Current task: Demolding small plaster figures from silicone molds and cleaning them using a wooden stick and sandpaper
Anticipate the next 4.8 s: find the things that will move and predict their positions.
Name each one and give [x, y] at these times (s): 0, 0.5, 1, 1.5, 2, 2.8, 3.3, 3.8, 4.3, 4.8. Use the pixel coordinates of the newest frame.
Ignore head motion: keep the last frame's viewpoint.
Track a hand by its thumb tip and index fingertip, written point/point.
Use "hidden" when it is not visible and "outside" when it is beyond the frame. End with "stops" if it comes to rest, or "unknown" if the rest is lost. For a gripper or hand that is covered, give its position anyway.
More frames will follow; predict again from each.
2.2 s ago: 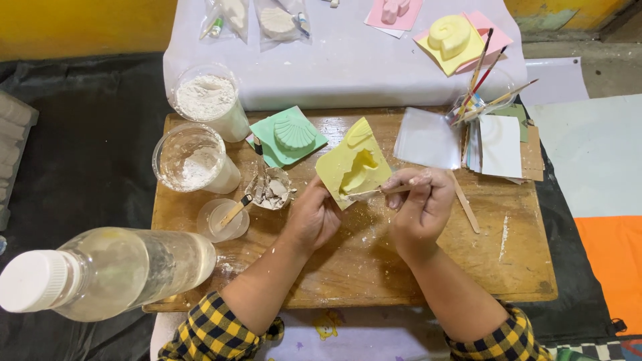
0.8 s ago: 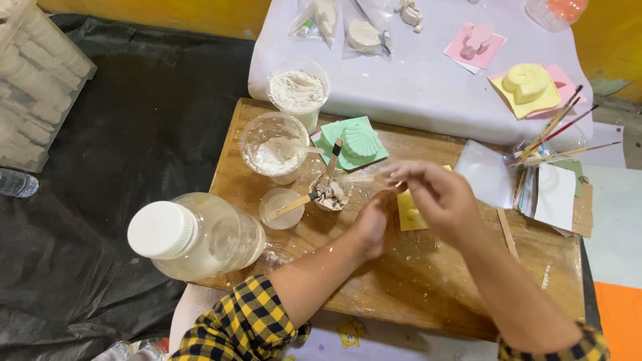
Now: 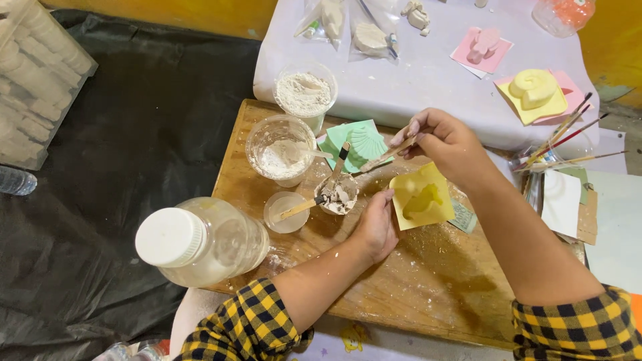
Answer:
yellow silicone mold: [421, 197] [416, 203] [413, 210] [416, 218] [421, 216] [421, 222] [428, 222] [433, 219] [418, 227] [438, 210]
wooden craft stick: [387, 154] [377, 163] [366, 163] [370, 172] [384, 173] [373, 179] [372, 183] [384, 177] [360, 196] [302, 213]
left hand: [401, 181]/[400, 181] [396, 192]/[411, 189] [393, 191]/[413, 194] [404, 194]/[420, 193] [409, 198]/[417, 198] [411, 192]/[423, 200] [408, 201]/[423, 205] [415, 198]/[414, 196] [416, 195]/[428, 201] [403, 193]/[416, 187]
right hand: [413, 138]/[407, 134] [408, 139]/[396, 135] [387, 128]/[374, 130] [396, 142]/[388, 142] [418, 152]/[411, 150] [404, 161]/[397, 155] [400, 163]/[393, 156] [419, 157]/[413, 150] [389, 176]/[379, 170] [322, 210]/[310, 201]

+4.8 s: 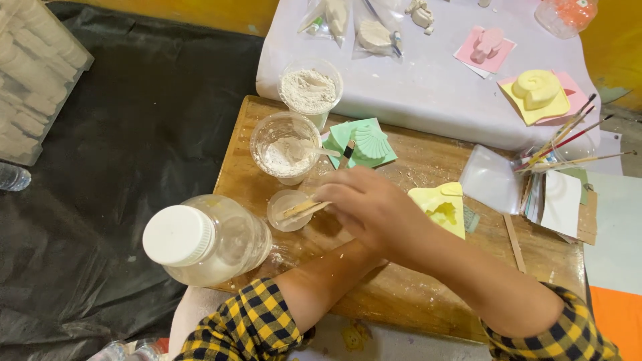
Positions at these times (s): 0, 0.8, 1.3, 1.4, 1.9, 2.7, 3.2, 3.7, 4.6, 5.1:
yellow silicone mold: [441, 210] [447, 180] [383, 128] [377, 132] [383, 134] stops
pink silicone mold: [485, 47] [485, 47] [485, 47] [485, 47] [485, 47] [481, 44] [477, 41] [436, 183] [415, 211] [414, 212]
white square card: [480, 72] [480, 72] [480, 72] [480, 72] [480, 72] [480, 72] [480, 72] [480, 72] [480, 72] [488, 41]
left hand: [409, 192]/[421, 186] [413, 201]/[419, 187] [425, 205]/[430, 222] [421, 206]/[427, 218] [427, 207]/[425, 216] [447, 245]/[448, 241] [451, 243]/[453, 241] [402, 189]/[441, 190] [416, 220]/[410, 202] [416, 216]/[406, 205]
right hand: [329, 209]/[317, 200] [479, 178]/[482, 178] [412, 133]/[412, 133] [401, 146]/[404, 146] [458, 122]/[457, 116] [482, 37]/[533, 5] [472, 27]/[524, 5] [446, 190]/[454, 167] [478, 243]/[485, 219] [449, 63]/[479, 49]

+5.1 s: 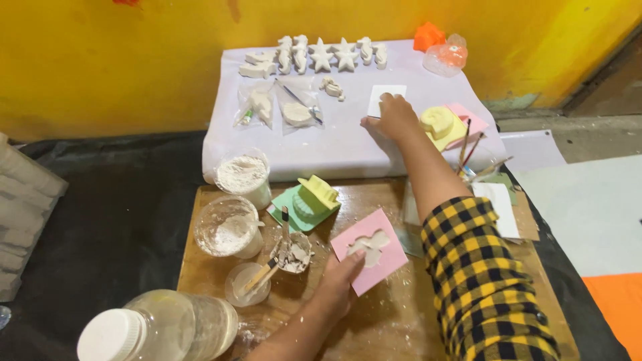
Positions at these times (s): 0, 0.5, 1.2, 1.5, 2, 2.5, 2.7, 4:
pink silicone mold: [369, 251] [362, 247] [367, 237] [368, 240] [367, 235] [373, 231] [369, 232] [368, 236]
white plaster fish figure: [369, 247] [361, 245] [365, 235] [366, 238] [363, 234] [368, 229] [364, 231] [366, 236]
white square card: [385, 97] [378, 80] [520, 195] [498, 207] stops
left hand: [364, 255]/[359, 246] [362, 244]/[355, 240] [354, 251]/[358, 228] [346, 238]/[361, 224] [345, 229]/[354, 223] [347, 216]/[364, 221] [339, 215]/[355, 217] [344, 211]/[362, 210]
right hand: [363, 119]/[384, 103] [376, 95]/[376, 101] [564, 206]/[550, 215] [535, 214]/[536, 211] [381, 214]/[367, 214] [383, 215]/[377, 211] [382, 215]/[379, 212] [392, 219]/[397, 221]

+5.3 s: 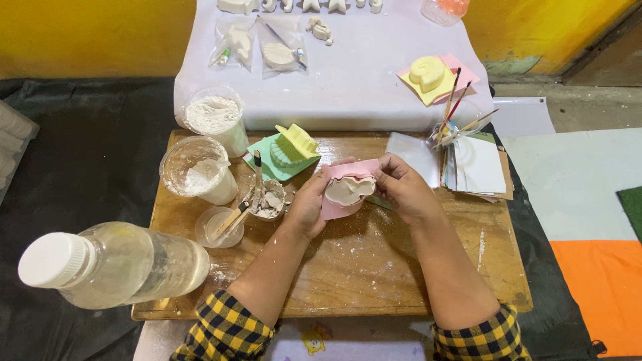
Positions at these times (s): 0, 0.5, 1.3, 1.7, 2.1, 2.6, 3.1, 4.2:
pink silicone mold: [349, 188] [352, 187] [363, 171] [354, 165] [368, 158] [376, 160] [403, 154] [378, 173]
white plaster fish figure: [349, 190] [353, 189] [345, 179] [339, 174] [340, 170] [338, 166] [342, 164] [327, 154]
left hand: [327, 163]/[350, 159] [329, 165]/[350, 161] [358, 186]/[347, 165] [347, 180]/[336, 163] [345, 180]/[336, 162] [343, 179]/[332, 150] [339, 177]/[329, 148] [320, 169]/[309, 140]
right hand: [370, 170]/[374, 173] [375, 168]/[377, 169] [380, 166]/[379, 162] [359, 181]/[367, 176] [386, 163]/[389, 168] [403, 165]/[403, 166] [438, 147]/[429, 144] [383, 175]/[382, 157]

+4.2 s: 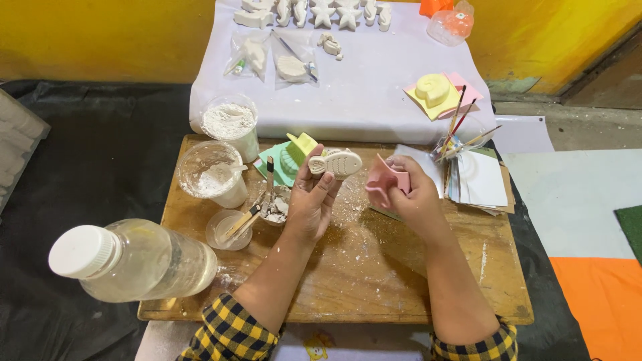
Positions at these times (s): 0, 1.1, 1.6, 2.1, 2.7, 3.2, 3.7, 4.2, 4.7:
pink silicone mold: [386, 182] [379, 171] [374, 173] [389, 132] [271, 164] stops
white plaster fish figure: [336, 162] [356, 177] [349, 171] [351, 171] [330, 179] [344, 168] [342, 168] [351, 171] [339, 170]
left hand: [329, 176]/[319, 148] [348, 183]/[349, 162] [343, 181]/[341, 158] [343, 182]/[340, 159] [352, 187]/[349, 173] [337, 177]/[330, 156] [335, 177]/[329, 151] [344, 183]/[336, 153] [326, 176]/[335, 156]
right hand: [389, 184]/[389, 167] [375, 192]/[384, 167] [388, 173]/[387, 170] [404, 137]/[411, 138] [303, 139]/[302, 138] [381, 179]/[379, 166] [376, 174]/[373, 175] [365, 185]/[366, 167] [379, 177]/[383, 171]

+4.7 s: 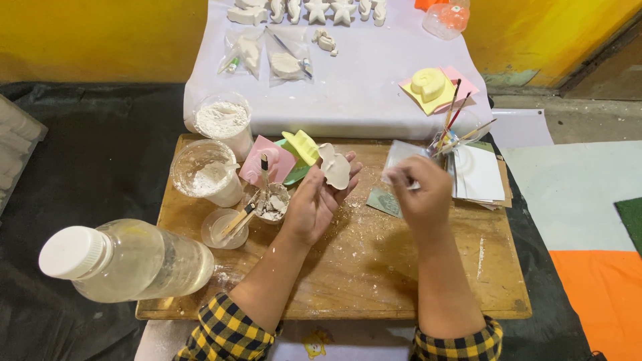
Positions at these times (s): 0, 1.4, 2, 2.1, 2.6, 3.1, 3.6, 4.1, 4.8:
white plaster fish figure: [335, 167] [335, 173] [342, 183] [341, 184] [345, 188] [345, 188] [349, 194] stops
gray-green sandpaper piece: [384, 202] [382, 169] [362, 179] [362, 180] [363, 183] [363, 182] [367, 182] [371, 179] [367, 184]
left hand: [322, 173]/[332, 153] [345, 188]/[338, 161] [353, 197]/[343, 169] [352, 198]/[344, 165] [353, 200]/[351, 165] [353, 202]/[351, 168] [357, 204]/[357, 168] [357, 206]/[354, 171] [358, 208]/[351, 174]
right hand: [374, 174]/[379, 168] [379, 171]/[383, 167] [367, 176]/[369, 170] [361, 178]/[366, 173] [359, 179]/[362, 181] [361, 178]/[366, 182] stops

